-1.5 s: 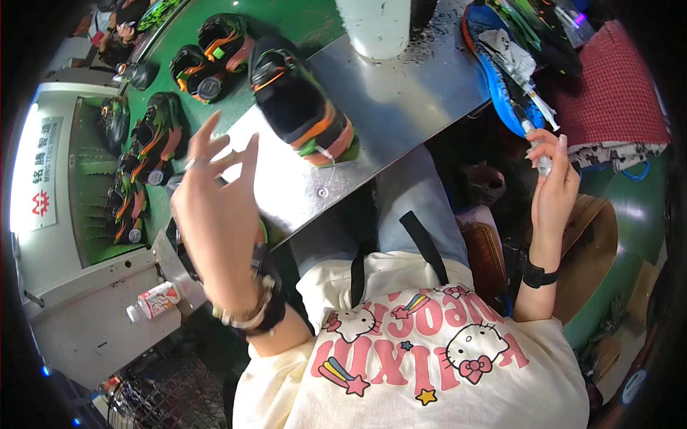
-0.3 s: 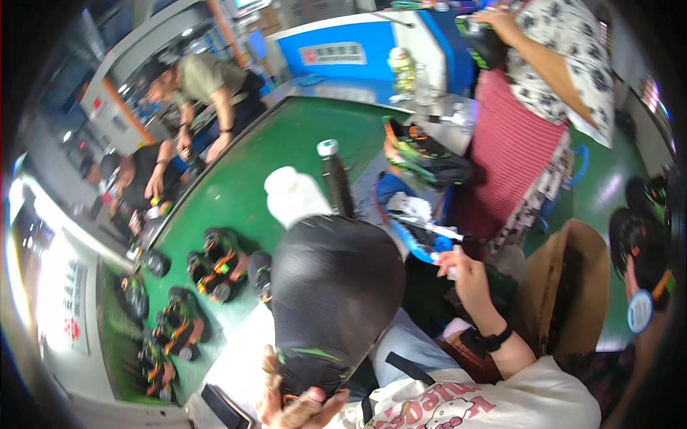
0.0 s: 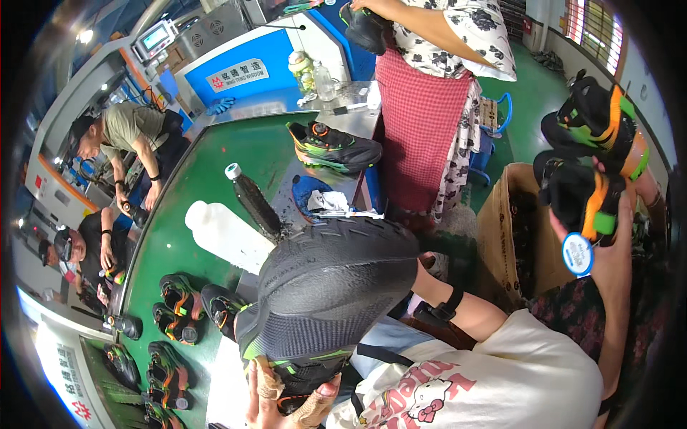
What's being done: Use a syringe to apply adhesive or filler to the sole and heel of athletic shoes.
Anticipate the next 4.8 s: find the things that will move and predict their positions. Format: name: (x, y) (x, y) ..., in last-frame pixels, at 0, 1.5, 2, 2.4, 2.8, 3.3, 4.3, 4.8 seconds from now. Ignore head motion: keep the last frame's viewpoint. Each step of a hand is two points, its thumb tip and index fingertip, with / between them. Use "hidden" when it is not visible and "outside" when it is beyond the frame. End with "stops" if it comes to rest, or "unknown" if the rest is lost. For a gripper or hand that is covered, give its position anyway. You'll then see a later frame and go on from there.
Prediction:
clear plastic syringe: hidden (340, 229) (346, 214) (337, 215) (348, 214) stops
black, green and orange sneaker: (222, 308) (222, 308) (222, 308) (222, 308) (222, 308) (220, 313) (217, 323) (200, 308)
black, green and orange sneaker: (322, 300) (270, 309) (201, 380) (239, 388) (208, 358) (245, 341) (260, 318) (245, 313)
left hand: (317, 387)/(334, 380) (238, 343)/(221, 328) (189, 402)/(179, 394) (219, 387)/(217, 384) (188, 377)/(183, 373) (243, 354)/(239, 349) (258, 345)/(220, 326) (234, 335)/(219, 305)
right hand: (372, 233)/(370, 258) (345, 243)/(337, 240) (347, 248)/(340, 238) (365, 227)/(361, 220) (314, 316)/(299, 300) (272, 353)/(255, 334) (360, 348)/(354, 347) (357, 345)/(351, 346)

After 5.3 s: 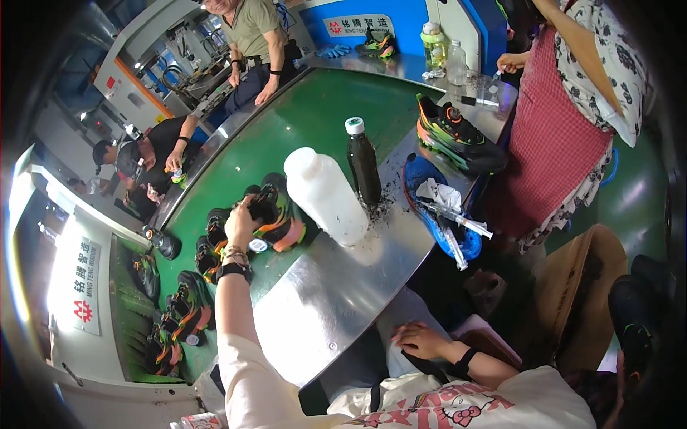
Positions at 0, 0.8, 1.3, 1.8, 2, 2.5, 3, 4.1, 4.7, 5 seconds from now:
black, green and orange sneaker: (252, 206) (233, 219) stops
black, green and orange sneaker: (279, 212) (260, 209) stops
black, green and orange sneaker: (654, 279) (654, 279) (654, 279) (654, 279) (654, 279) (654, 279) (654, 279) (499, 314) (287, 325) (284, 312)
black, green and orange sneaker with round tag: (633, 322) (633, 322) (633, 322) (633, 322) (633, 322) (633, 322) (633, 322) (473, 376) (285, 365) (288, 354)
left hand: (260, 222)/(253, 195) (284, 307)/(271, 285) (284, 352)/(279, 341) (284, 353)/(275, 341) (284, 352)/(274, 341) (325, 336)/(325, 326) (446, 308)/(452, 303) (422, 344)/(415, 304) (230, 343)/(218, 317) (222, 338)/(216, 317)
right hand: (403, 349)/(398, 346) (402, 347)/(400, 345) (398, 347)/(399, 344) (399, 339)/(397, 339) (401, 339)/(398, 339) (402, 334)/(402, 332) (415, 341)/(414, 334) (518, 272)/(504, 301) (338, 295)/(333, 281) (381, 320)/(373, 312)

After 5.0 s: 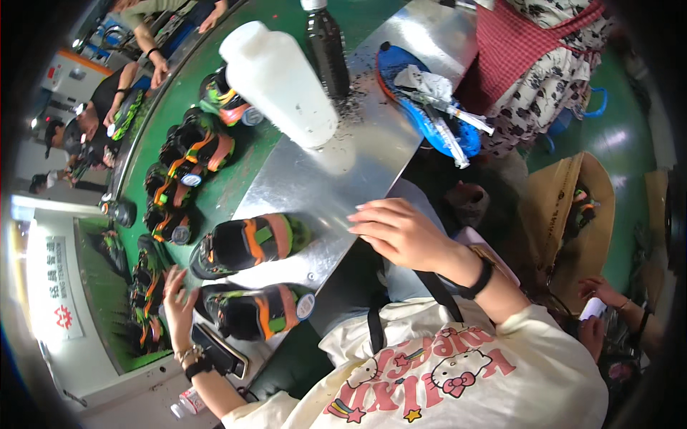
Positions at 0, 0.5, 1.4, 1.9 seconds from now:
clear plastic syringe: (459, 114) (459, 114) (444, 104) (463, 91)
black, green and orange sneaker: (249, 245) (255, 234) (331, 291) (331, 291)
left hand: (195, 292)/(183, 269) (251, 260)/(260, 213) (314, 279)/(272, 267) (320, 282)/(272, 268)
right hand: (369, 238)/(358, 229) (468, 166)/(468, 146) (457, 118)/(454, 119) (515, 42)/(488, 102)

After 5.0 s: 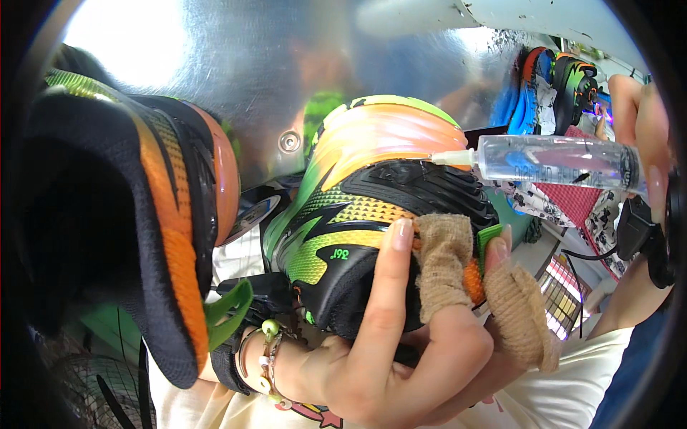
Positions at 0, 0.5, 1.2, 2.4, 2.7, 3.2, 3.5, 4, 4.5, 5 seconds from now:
clear plastic syringe: (558, 163) (540, 196) (462, 238) (511, 213) (517, 228) (517, 229) (520, 226) (515, 225) (507, 228) (507, 234)
black, green and orange sneaker: (376, 214) (355, 215) (295, 254) (256, 291) (259, 261) (277, 210) (263, 160) (258, 73) (314, 43) (398, 82)
left hand: (443, 246)/(443, 241) (414, 247)/(403, 241) (314, 292)/(306, 288) (242, 335)/(128, 328) (196, 297)/(91, 240) unknown
right hand: (27, 245)/(85, 211) (604, 254)/(606, 210) (567, 203)/(566, 249) (572, 271)/(526, 292) (563, 294)/(522, 271) (546, 297)/(511, 276) (549, 276)/(511, 252) (552, 259)/(507, 242) (538, 270)/(496, 251) (532, 279)/(496, 263)

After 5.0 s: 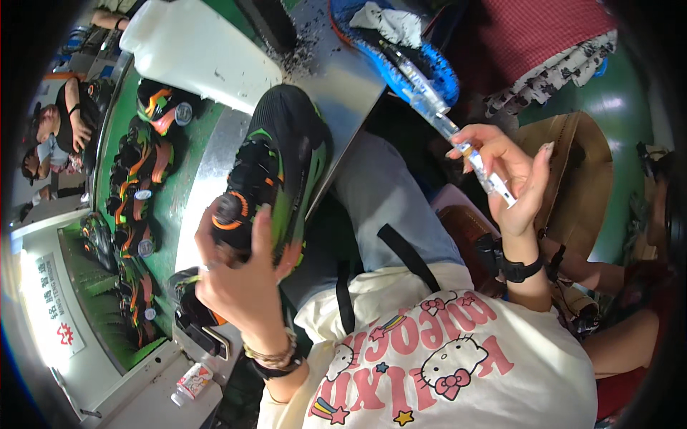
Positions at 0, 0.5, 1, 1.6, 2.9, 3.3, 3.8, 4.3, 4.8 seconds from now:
clear plastic syringe: (462, 145) (483, 121) (491, 109) (483, 103) (486, 95) (496, 87) (335, 58) (243, 285) (239, 289)
black, green and orange sneaker: (270, 182) (278, 195) stops
black, green and orange sneaker with round tag: (193, 300) (193, 300) (165, 326) (250, 335) (241, 314) (228, 324) (262, 308) (282, 298) (276, 305)
left hand: (261, 215)/(218, 208) (236, 334)/(192, 289) (196, 330)/(131, 325) (276, 337)/(236, 338) (242, 349)/(212, 333) (286, 329)/(240, 348) (293, 325)/(279, 323) (289, 330)/(278, 317) (268, 332)/(257, 324)
right hand: (551, 145)/(488, 176) (569, 128)/(507, 154) (557, 94)/(515, 121) (534, 75)/(498, 109) (540, 67)/(501, 100) (554, 59)/(511, 91) outside/(368, 100) (164, 353)/(177, 350) (156, 373)/(179, 390)

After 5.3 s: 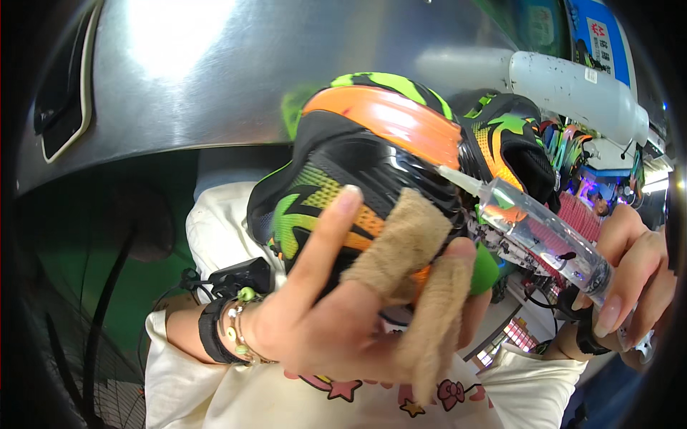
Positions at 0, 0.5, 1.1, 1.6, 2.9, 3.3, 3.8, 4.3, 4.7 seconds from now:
clear plastic syringe: (547, 241) (521, 255) (476, 276) (446, 281) (539, 236) (634, 276) (650, 294) (644, 246) (594, 247)
black, green and orange sneaker with round tag: (365, 182) (363, 184) (293, 198) (269, 187) (303, 189) (522, 394) (601, 355) (594, 347) hidden
left hand: (437, 261)/(473, 270) (269, 182)/(381, 212) (243, 211)/(285, 240) (239, 218)/(249, 249) (273, 221)/(207, 153) unknown
right hand: (645, 328)/(610, 353) (641, 280)/(613, 311) (614, 292)/(543, 349) (579, 306)/(511, 323) (509, 353)/(489, 300) (498, 416)/(590, 372) (556, 419)/(632, 318) (535, 401)/(602, 315) (572, 297)/(554, 253)

